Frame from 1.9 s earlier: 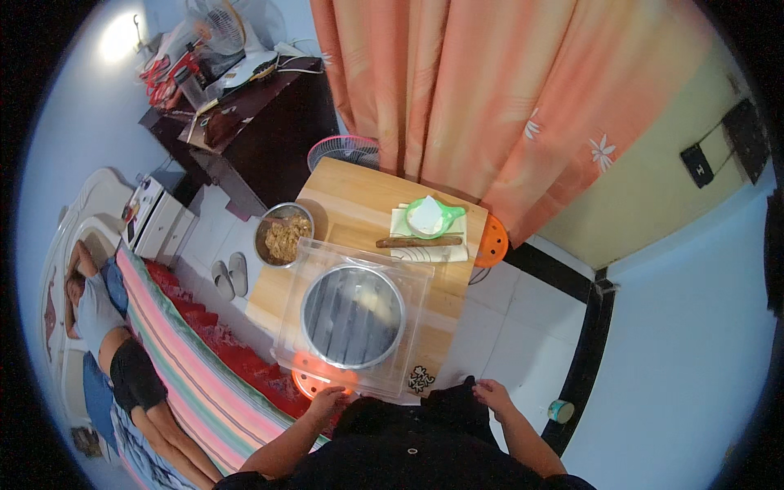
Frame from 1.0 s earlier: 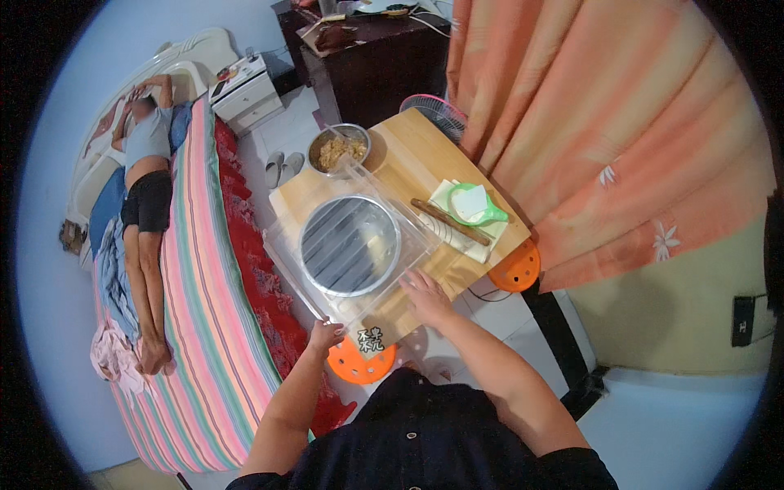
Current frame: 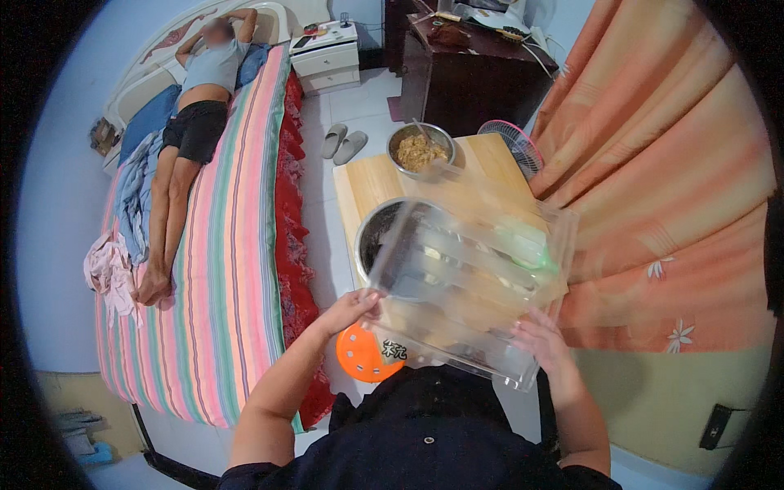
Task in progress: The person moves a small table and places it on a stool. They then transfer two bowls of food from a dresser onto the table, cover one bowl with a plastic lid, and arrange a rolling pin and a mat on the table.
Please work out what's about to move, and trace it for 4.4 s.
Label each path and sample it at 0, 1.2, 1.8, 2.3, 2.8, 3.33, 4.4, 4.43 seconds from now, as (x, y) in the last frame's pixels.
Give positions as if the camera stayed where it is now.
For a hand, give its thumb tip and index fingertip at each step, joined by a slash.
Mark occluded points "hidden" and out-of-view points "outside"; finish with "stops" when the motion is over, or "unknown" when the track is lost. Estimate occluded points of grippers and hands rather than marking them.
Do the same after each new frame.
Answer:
clear plastic tray lid: (472, 272) (565, 310) (547, 309) (477, 310) (440, 316) (432, 311) (415, 299) (415, 299)
large steel bowl with dough: (405, 249) (352, 298) (332, 421) (337, 429) (356, 385) (345, 366) stops
dark gray cloth: (394, 255) (344, 312) (333, 431) (339, 437) (355, 396) (341, 372) stops
left hand: (377, 296)/(384, 297) (335, 348)/(339, 347) (349, 463)/(346, 458) (356, 466)/(353, 465) (367, 417)/(366, 416) (358, 399)/(360, 400) (412, 368)/(396, 354) (413, 368)/(396, 354)
right hand: (532, 325)/(530, 308) (602, 363)/(596, 350) (592, 351)/(585, 335) (530, 342)/(520, 333) (489, 349)/(486, 334) (481, 344)/(477, 334) (448, 329)/(447, 335) (448, 329)/(447, 335)

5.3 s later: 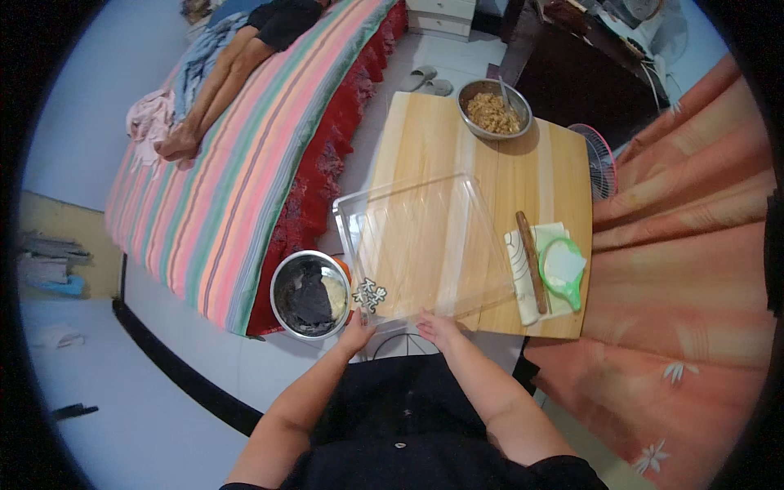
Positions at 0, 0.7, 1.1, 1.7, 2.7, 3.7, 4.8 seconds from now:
clear plastic tray lid: (423, 254) (432, 246) (432, 246) (432, 246) (425, 244) (427, 250) (428, 236)
left hand: (375, 327)/(359, 309) (389, 388)/(378, 392) (434, 349)/(438, 347) (488, 363)/(488, 355) (428, 395)/(437, 390) (391, 277)/(395, 254) (285, 301)/(286, 295)
right hand: (424, 309)/(423, 313) (499, 361)/(507, 349) (478, 344)/(477, 345) (494, 382)/(483, 356) (490, 241)/(500, 217) (491, 251)/(495, 224) (498, 275)/(499, 253)

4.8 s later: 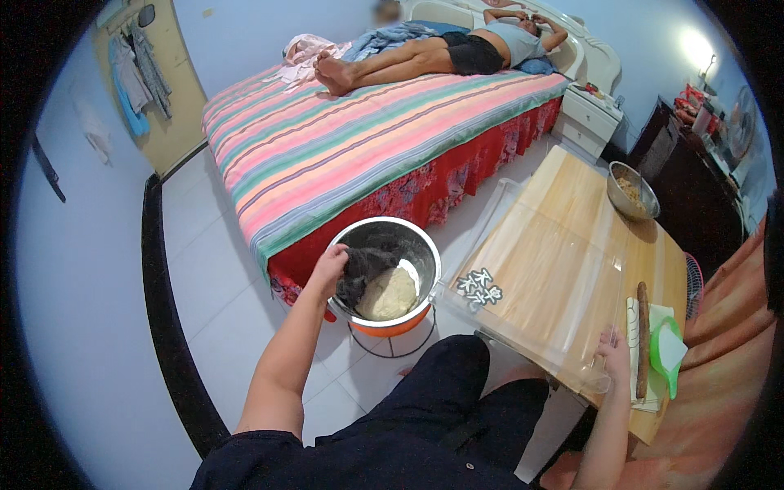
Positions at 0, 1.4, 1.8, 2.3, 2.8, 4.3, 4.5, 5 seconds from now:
clear plastic tray lid: (540, 279) (582, 286) (582, 286) (555, 282) (556, 274) (502, 283) (470, 281) (552, 280)
large steel bowl with dough: (385, 271) (385, 271) (385, 271) (385, 271) (382, 272) (287, 237) (268, 245) (335, 297)
dark gray cloth: (361, 271) (622, 303) (655, 272) stops
left hand: (346, 257)/(351, 252) (588, 354)/(622, 326) (556, 293)/(569, 265) (467, 260)/(466, 234) (340, 292)/(321, 271) (251, 306)/(255, 302) (233, 318)/(240, 309) (303, 345)/(310, 343)
right hand: (599, 346)/(606, 324) (651, 291)/(634, 283) (676, 261)/(674, 269) (604, 326)/(615, 297) (613, 321)/(629, 298) (576, 336)/(595, 303) (563, 332)/(579, 296) (608, 353)/(624, 324)

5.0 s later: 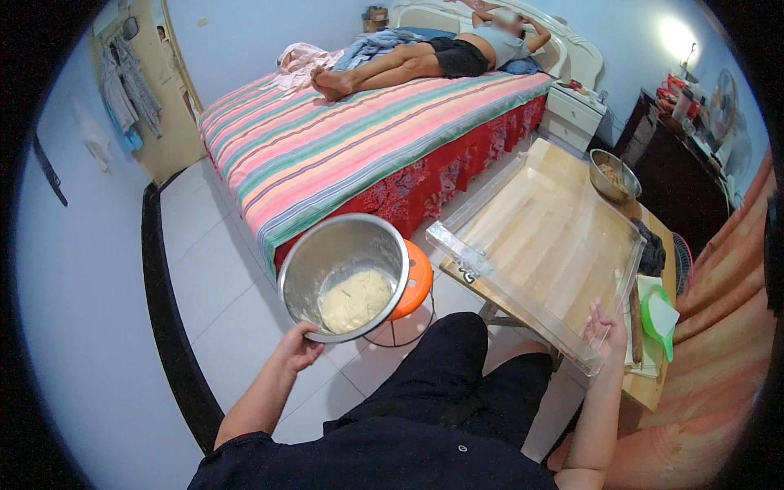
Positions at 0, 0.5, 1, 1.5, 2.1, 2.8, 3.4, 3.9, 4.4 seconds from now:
clear plastic tray lid: (543, 255) (517, 248) (424, 250) (342, 273) (373, 261) stops
large steel bowl with dough: (344, 278) (379, 271) stops
left hand: (313, 327)/(319, 325) (360, 308)/(364, 310) (284, 290)/(302, 282) (263, 327)/(272, 326) (316, 322)/(322, 321) (343, 351)/(351, 349) (351, 346)/(366, 347) (413, 303)/(413, 299) (483, 310)/(488, 309)
right hand: (602, 320)/(615, 294) (582, 311)/(591, 289) (505, 297)/(524, 262) (412, 300)/(419, 267) (445, 304)/(459, 286) (467, 299)/(468, 291) (454, 306)/(458, 293) (610, 319)/(623, 302) (663, 338)/(658, 344)

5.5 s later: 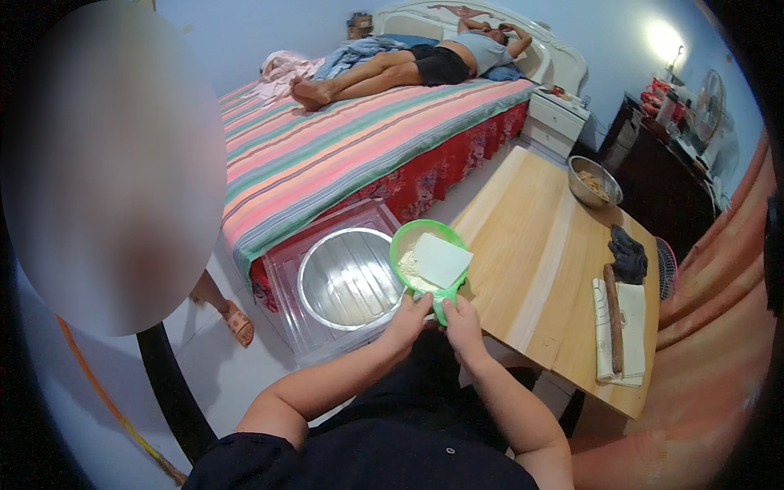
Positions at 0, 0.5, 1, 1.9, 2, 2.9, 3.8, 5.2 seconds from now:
green flour scoop with white scraper: (430, 260) (359, 252) (342, 257) (353, 257) stops
wooden rolling pin with thin stick: (614, 318) (614, 318) (613, 314) (619, 302) (602, 291) (405, 289) (416, 290) (473, 292)
cream pastry mat with bear print: (622, 332) (622, 332) (622, 332) (622, 332) (622, 332) (622, 332) (613, 330) (562, 314)
left hand: (429, 294)/(429, 287) (353, 279)/(362, 277) (330, 276)/(341, 276) (335, 286)/(334, 268) (383, 296)/(390, 277) (418, 283)/(417, 284) (428, 293)/(428, 292) (486, 307)/(483, 305)
right hand: (446, 298)/(438, 301) (430, 316)/(422, 308) (607, 333)/(621, 323) (604, 329)/(605, 326) (580, 323)/(580, 317) (614, 407)/(613, 398) (626, 364)/(637, 366) (511, 351)/(521, 333)

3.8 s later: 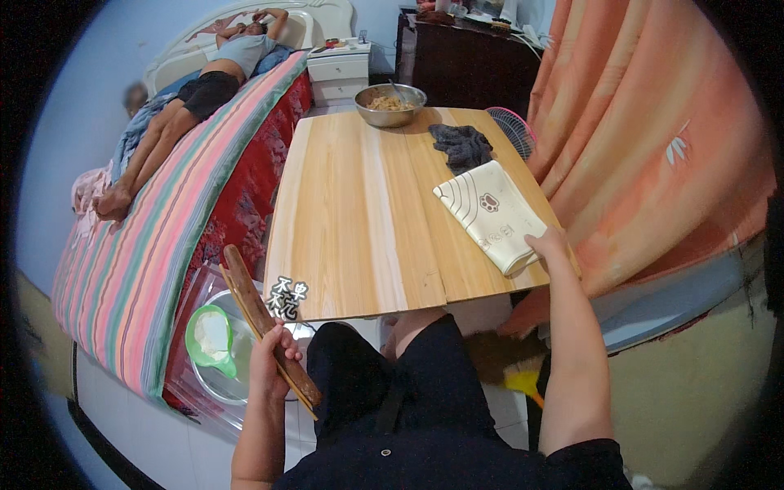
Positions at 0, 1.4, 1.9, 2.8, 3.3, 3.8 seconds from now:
wooden rolling pin with thin stick: (271, 328) (317, 296) (316, 304) (283, 168) (220, 75) (295, 275)
cream pastry mat with bear print: (494, 217) (421, 247) (421, 245) (446, 181) (416, 116) (412, 235)
left hand: (279, 326)/(281, 322) (340, 297)/(338, 295) (342, 314)/(332, 308) (305, 183)/(290, 173) (253, 105)/(241, 100) (305, 295)/(296, 282)
right hand: (530, 237)/(544, 230) (397, 314)/(394, 292) (394, 250)/(401, 253) (554, 74)/(553, 76) (600, 94)/(588, 82) (544, 264)/(537, 258)

